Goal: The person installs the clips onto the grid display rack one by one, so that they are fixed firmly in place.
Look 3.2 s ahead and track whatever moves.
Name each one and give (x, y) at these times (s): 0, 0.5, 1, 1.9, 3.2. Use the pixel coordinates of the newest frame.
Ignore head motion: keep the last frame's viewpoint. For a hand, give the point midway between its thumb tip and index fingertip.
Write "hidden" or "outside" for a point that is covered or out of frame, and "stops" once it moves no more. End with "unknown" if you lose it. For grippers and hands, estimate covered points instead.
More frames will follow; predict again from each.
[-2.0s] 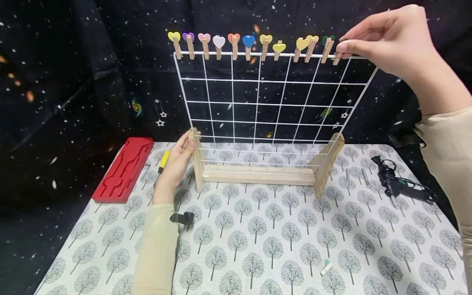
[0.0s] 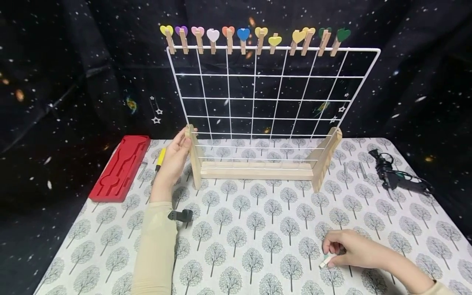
teal heart clip: (327, 260) (327, 257) (329, 244) (342, 152) (356, 43)
right hand: (323, 256) (327, 255) (324, 244) (337, 151) (353, 37)

